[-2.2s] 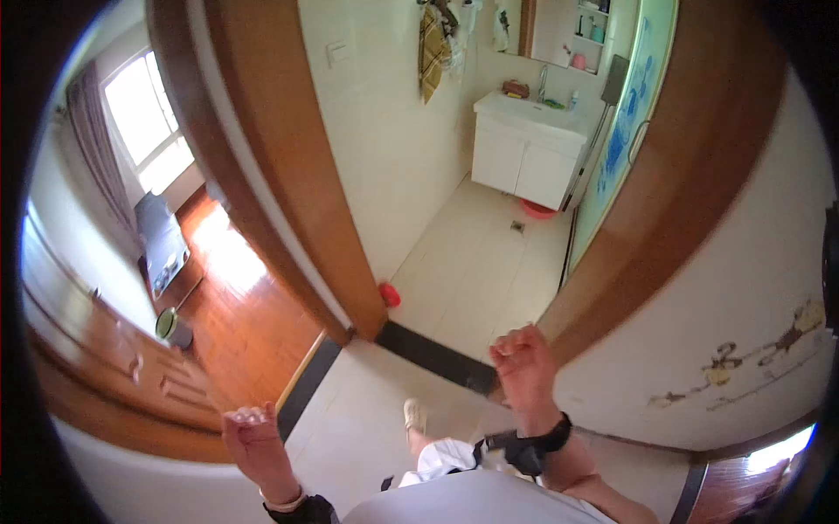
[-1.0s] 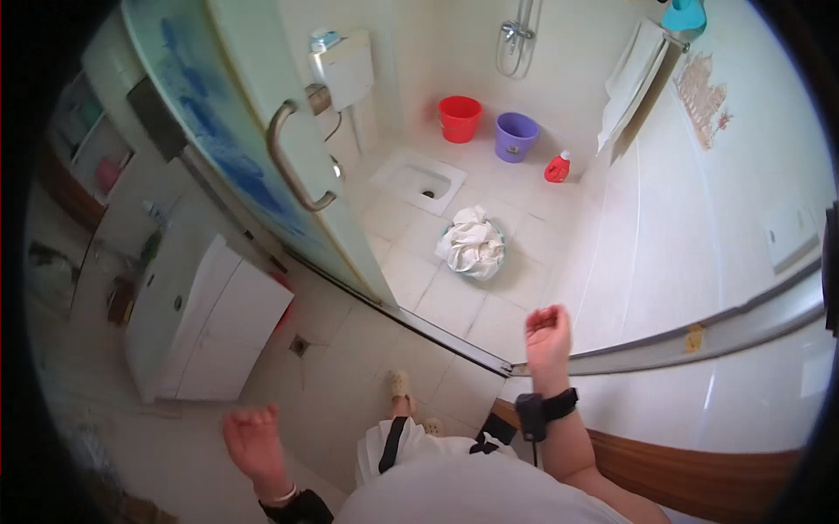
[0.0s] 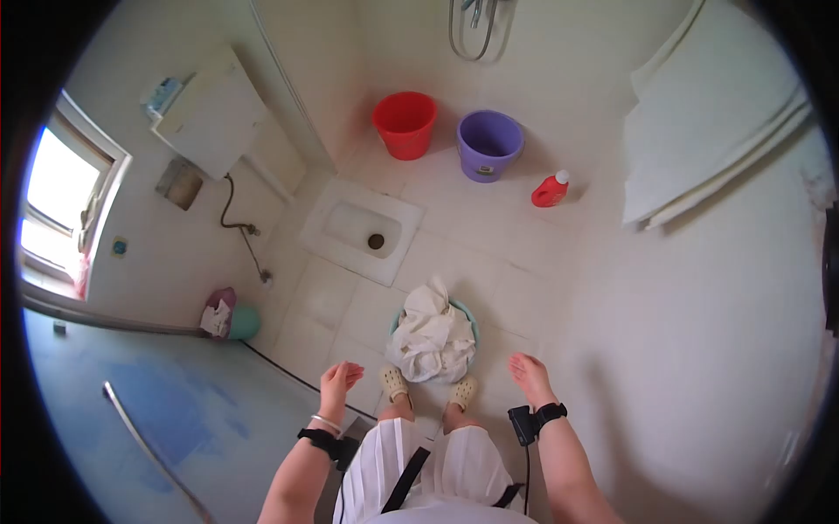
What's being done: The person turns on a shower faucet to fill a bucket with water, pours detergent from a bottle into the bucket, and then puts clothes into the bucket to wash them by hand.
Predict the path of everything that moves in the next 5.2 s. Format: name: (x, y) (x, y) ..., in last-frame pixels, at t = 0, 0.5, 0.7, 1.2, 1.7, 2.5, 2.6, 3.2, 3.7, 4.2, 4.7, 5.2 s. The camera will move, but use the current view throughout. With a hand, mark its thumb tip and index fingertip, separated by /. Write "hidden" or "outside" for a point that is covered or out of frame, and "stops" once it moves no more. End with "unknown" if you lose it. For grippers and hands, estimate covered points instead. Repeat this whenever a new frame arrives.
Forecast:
teal basin of white clothes: (434, 335) (434, 335) (436, 323) (458, 271) (456, 227) (453, 191) (461, 186) stops
red bucket: (405, 124) (405, 124) (405, 124) (405, 124) (405, 124) (405, 124) (405, 124) (402, 120) (429, 139) (447, 139) (455, 127) (455, 127)
purple bucket: (489, 144) (489, 144) (489, 144) (489, 144) (489, 144) (489, 144) (489, 144) (489, 144) (501, 160) (513, 167) stops
left hand: (345, 356)/(356, 362) (386, 330)/(383, 332) (397, 329)/(391, 329) (412, 275)/(410, 277) (418, 242)/(416, 242) (425, 245)/(418, 245) (414, 232)/(407, 227) (409, 138)/(406, 129) (425, 163)/(425, 159) (446, 166)/(445, 164) (436, 121)/(435, 118) (455, 47)/(453, 48)
right hand: (521, 350)/(515, 350) (476, 346)/(480, 347) (471, 341)/(471, 338) (496, 281)/(501, 275) (491, 249)/(500, 243) (492, 209)/(493, 203) (497, 206)/(497, 202) (500, 165)/(499, 152) (516, 180)/(515, 174) (528, 193)/(528, 187) (536, 172)/(536, 168) (568, 124)/(567, 121)

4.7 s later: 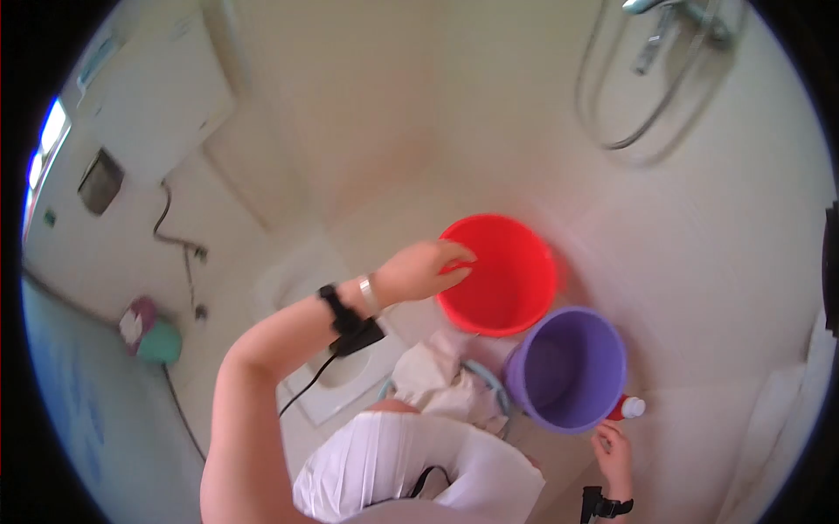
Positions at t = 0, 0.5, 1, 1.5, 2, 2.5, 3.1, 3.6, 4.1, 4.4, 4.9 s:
chrome faucet lever: (642, 5) (642, 5) (661, 4) outside hidden hidden hidden hidden (661, 11) outside (665, 3)
left hand: (464, 273)/(470, 259) (603, 95)/(593, 96) (671, 22)/(646, 21) (698, 21)/(680, 36) unknown
right hand: (600, 433)/(604, 423) (723, 478)/(725, 465) unknown

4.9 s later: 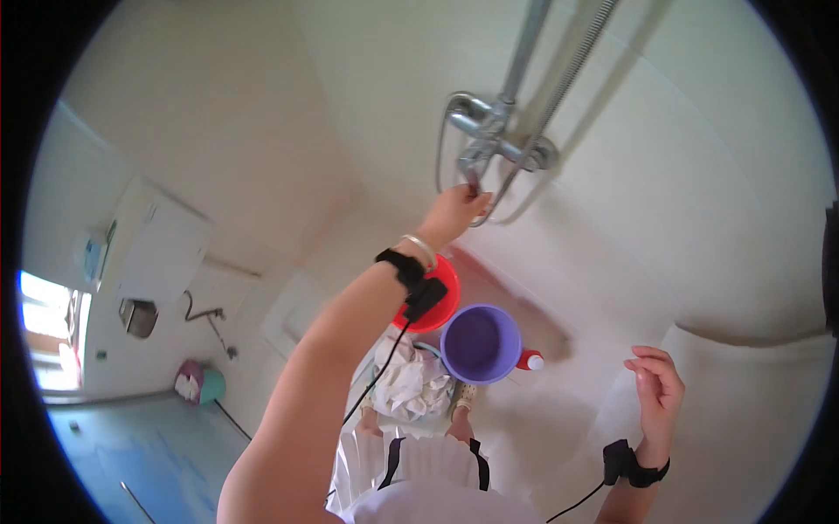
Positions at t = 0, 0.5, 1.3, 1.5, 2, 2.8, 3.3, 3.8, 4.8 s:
left hand: (489, 192)/(481, 201) (490, 195)/(477, 203) (421, 215)/(431, 206) (361, 227)/(387, 217) (191, 323)/(206, 318) (228, 435)/(252, 444) (214, 428)/(232, 433) (252, 433)/(271, 438) (396, 322)/(411, 326)
right hand: (639, 370)/(633, 362) (640, 374)/(635, 366) (600, 333)/(588, 326) (562, 331)/(548, 323) (493, 349)/(472, 341) (481, 339)/(466, 333) (457, 325)/(435, 321) (455, 309)/(436, 309) (580, 342)/(570, 337)

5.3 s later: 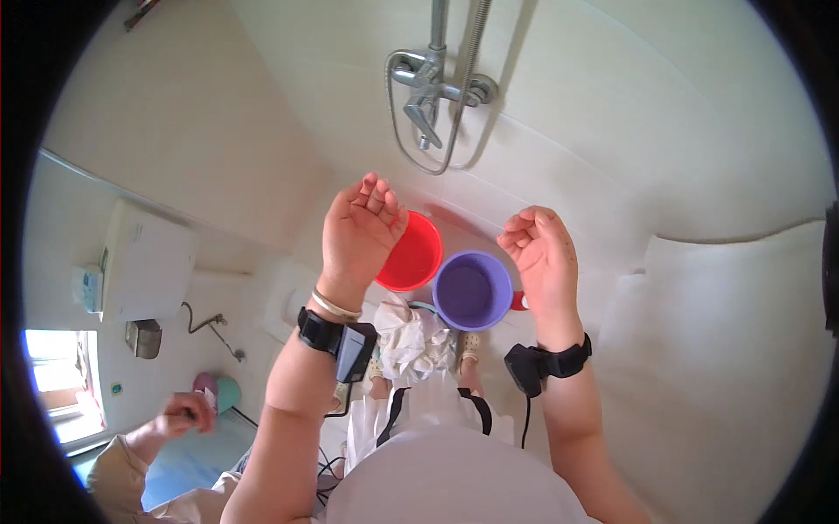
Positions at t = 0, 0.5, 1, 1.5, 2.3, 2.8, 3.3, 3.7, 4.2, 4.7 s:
left hand: (362, 183)/(375, 178) (340, 176)/(357, 168) (331, 210)/(348, 206) unknown
right hand: (551, 214)/(530, 213) (523, 214)/(509, 213) (506, 215)/(491, 215) (531, 207)/(513, 205) (508, 217)/(491, 216) (454, 242)/(456, 241) (526, 249)/(514, 249) (555, 287)/(545, 287) (564, 282)/(555, 282) (549, 264)/(538, 265)

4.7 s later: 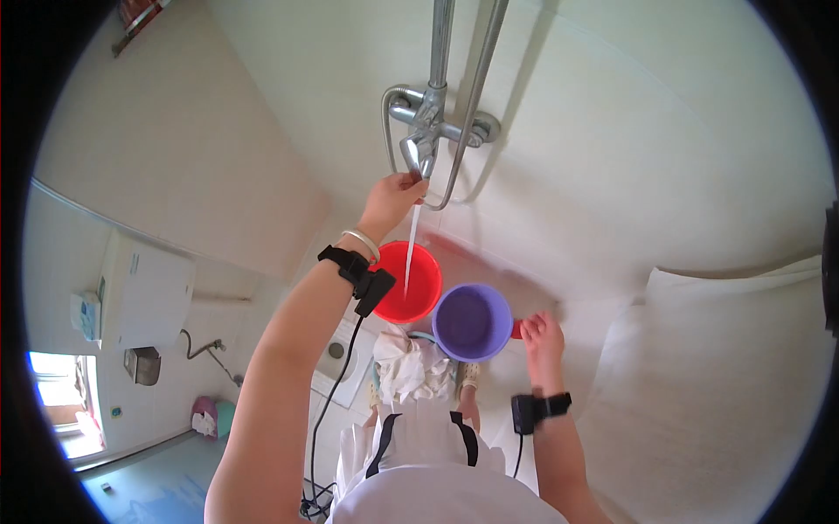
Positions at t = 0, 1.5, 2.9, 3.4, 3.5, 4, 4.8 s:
red detergent bottle: (518, 329) (518, 329) (520, 328) (518, 331) (520, 337) (506, 376) (491, 387)
white bottle cap: (530, 330) (530, 330) (537, 325) (533, 329) (538, 335) (520, 368) (475, 379)
left hand: (428, 179)/(423, 182) (373, 370)/(371, 364) (413, 366)/(413, 354) (430, 359)/(433, 350) (430, 361)/(434, 352) (460, 364)/(467, 355) (473, 383)/(484, 375)
right hand: (549, 309)/(539, 310) (480, 385)/(483, 381) (503, 331)/(507, 327) (505, 333)/(506, 328) (512, 341)/(515, 337) (507, 390)/(518, 380) (487, 400)/(496, 384)

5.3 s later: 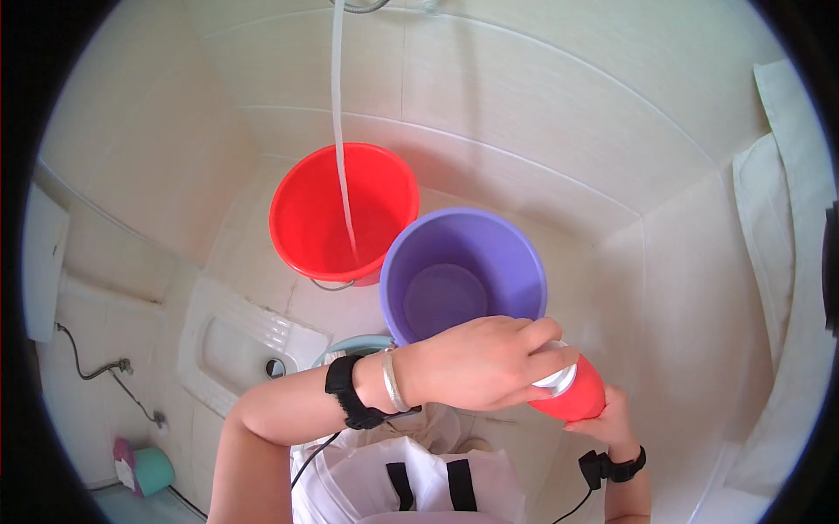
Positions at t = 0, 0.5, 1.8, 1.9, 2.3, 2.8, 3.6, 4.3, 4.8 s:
red detergent bottle: (574, 393) (565, 395) (518, 342) (516, 332) (510, 325) (518, 306) (530, 286) (541, 288) (538, 301)
white bottle cap: (556, 371) (534, 377) (157, 463) (156, 467) (155, 471) (161, 467) (176, 459) (191, 450) (394, 259)
left hand: (543, 390)/(570, 355) (517, 397)/(547, 355) (113, 443)/(133, 441) (115, 446)/(133, 444) stops
right hand: (561, 427)/(573, 387) (551, 433)/(563, 387) (467, 435)/(530, 389) (466, 416)/(533, 370) (432, 417)/(534, 369) (443, 402)/(530, 355) (464, 377)/(541, 325) (505, 305)/(533, 303) (564, 343)/(562, 298)

